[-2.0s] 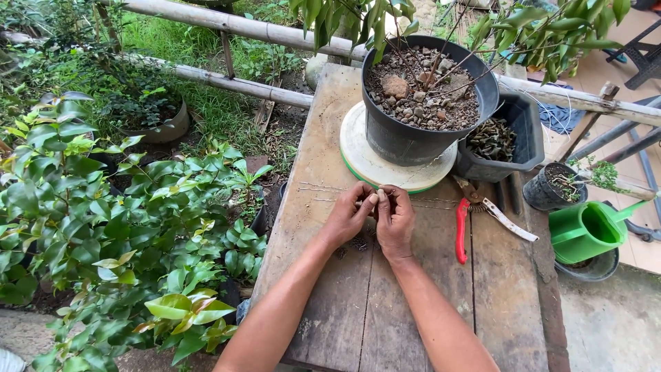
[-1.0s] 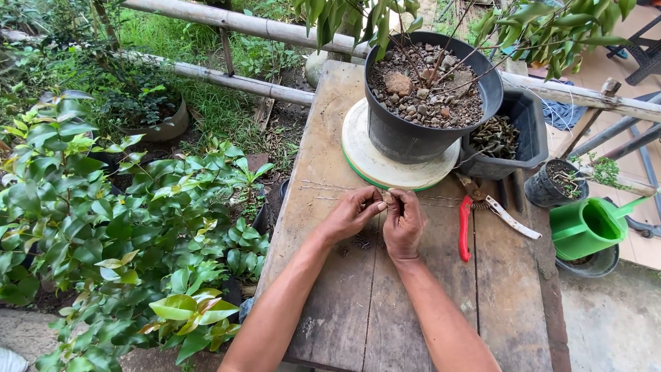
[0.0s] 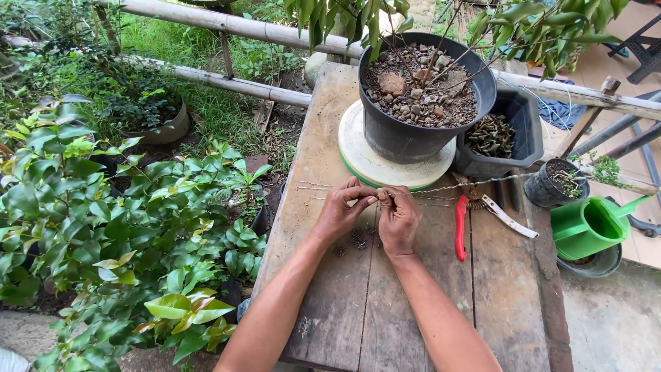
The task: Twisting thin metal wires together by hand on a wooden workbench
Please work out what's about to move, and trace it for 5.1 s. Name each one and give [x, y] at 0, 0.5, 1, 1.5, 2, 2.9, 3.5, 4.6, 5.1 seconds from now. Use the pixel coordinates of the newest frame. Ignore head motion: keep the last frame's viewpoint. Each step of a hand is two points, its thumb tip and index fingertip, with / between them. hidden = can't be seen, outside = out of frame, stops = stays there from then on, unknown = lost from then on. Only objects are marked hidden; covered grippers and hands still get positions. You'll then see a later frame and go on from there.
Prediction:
thin kinked silver wire: [460, 185] [455, 177] [458, 180] [465, 178] [463, 192] [438, 207] [438, 211] [435, 208] [437, 205]
left hand: [375, 197]/[378, 195] [376, 199]/[376, 198] [372, 196]/[374, 194] [372, 195]/[374, 193] [375, 192]/[377, 192] [370, 185]/[377, 182] stops

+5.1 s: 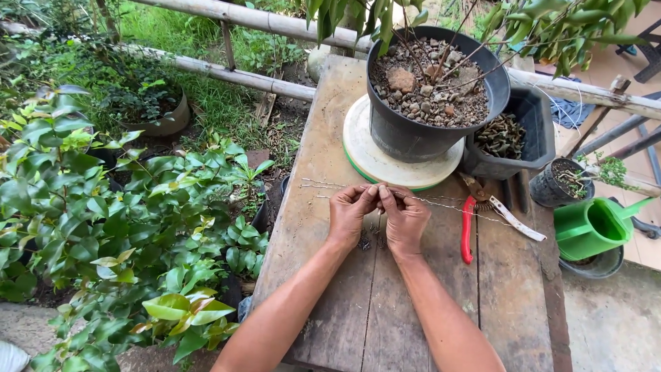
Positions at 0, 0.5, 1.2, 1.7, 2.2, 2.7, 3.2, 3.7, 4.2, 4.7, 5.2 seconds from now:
thin kinked silver wire: [444, 206] [451, 201] [443, 203] [443, 201] [442, 190] [440, 201] [438, 202] [447, 199] [442, 200] [440, 203] [447, 199]

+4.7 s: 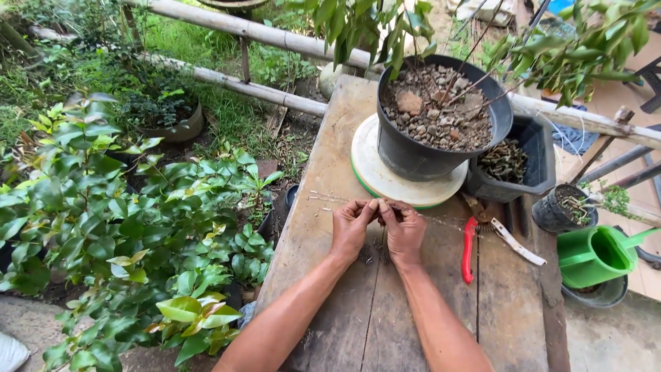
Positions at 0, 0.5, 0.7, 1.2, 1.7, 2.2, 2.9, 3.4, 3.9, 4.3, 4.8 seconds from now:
left hand: [376, 200]/[379, 203] [384, 206]/[387, 201] [378, 199]/[384, 200] [377, 200]/[382, 203] [378, 196]/[384, 201] [370, 194]/[377, 194] [369, 194]/[370, 191] [366, 191]/[372, 189] [364, 193]/[373, 192] [368, 193]/[377, 193] [369, 194]/[377, 197]

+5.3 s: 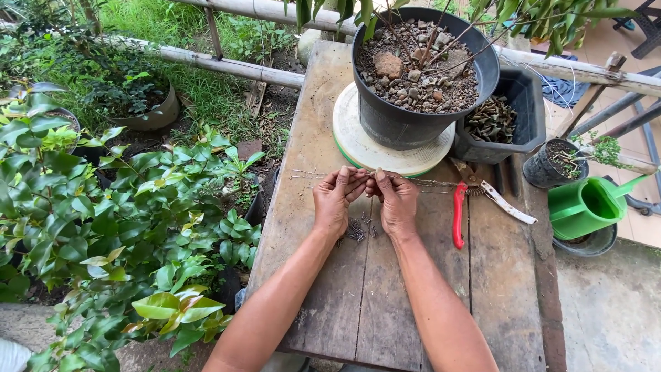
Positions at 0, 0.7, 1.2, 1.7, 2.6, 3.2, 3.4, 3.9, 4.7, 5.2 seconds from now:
left hand: [346, 168]/[355, 168] [362, 173]/[363, 172] [354, 169]/[356, 167] [359, 169]/[365, 168] [356, 171]/[360, 166] [356, 169]/[359, 166] [357, 171]/[359, 168] [356, 169]/[358, 166] [361, 169]/[363, 162] [364, 172]/[364, 172]

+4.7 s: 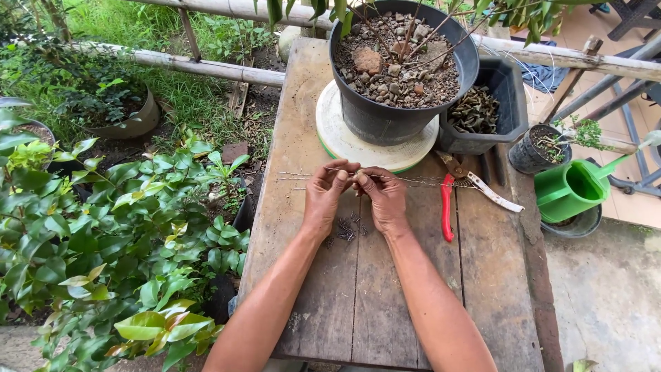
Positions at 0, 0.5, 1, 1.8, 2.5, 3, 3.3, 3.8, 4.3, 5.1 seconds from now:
thin kinked silver wire: [407, 180] [406, 182] [400, 179] [396, 171] [392, 178] [392, 178] [390, 178] [389, 179] [385, 180] [383, 174]
left hand: [348, 169]/[349, 162] [351, 172]/[351, 171] [334, 163]/[347, 165] [324, 159]/[337, 159] [345, 169]/[348, 166] [338, 166]/[338, 159] stops
right hand: [358, 174]/[360, 173] [357, 172]/[358, 172] [357, 172]/[359, 170] [374, 163]/[358, 162] [357, 171]/[355, 173] stops

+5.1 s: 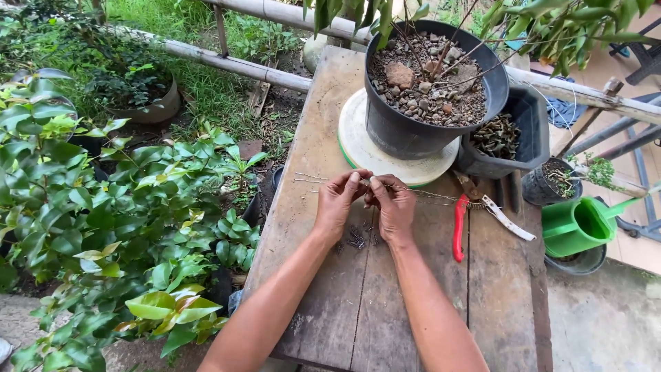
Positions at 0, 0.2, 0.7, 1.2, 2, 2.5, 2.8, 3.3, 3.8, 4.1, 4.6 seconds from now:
left hand: [360, 173]/[367, 170] [367, 178]/[369, 172] [371, 182]/[369, 174] [366, 181]/[360, 176] [338, 165]/[344, 168] [351, 172]/[352, 171] [345, 171]/[347, 172] [358, 176]/[359, 174] [356, 173]/[358, 171] [347, 169]/[349, 168] [349, 171]/[353, 170]
right hand: [372, 180]/[371, 182] [373, 180]/[372, 183] [375, 180]/[375, 183] [370, 179]/[370, 182] [379, 177]/[370, 180] [380, 177]/[375, 181] [383, 175]/[376, 181] [375, 177]/[372, 181] [384, 174]/[373, 176] [384, 173]/[377, 175] [390, 172]/[378, 174]

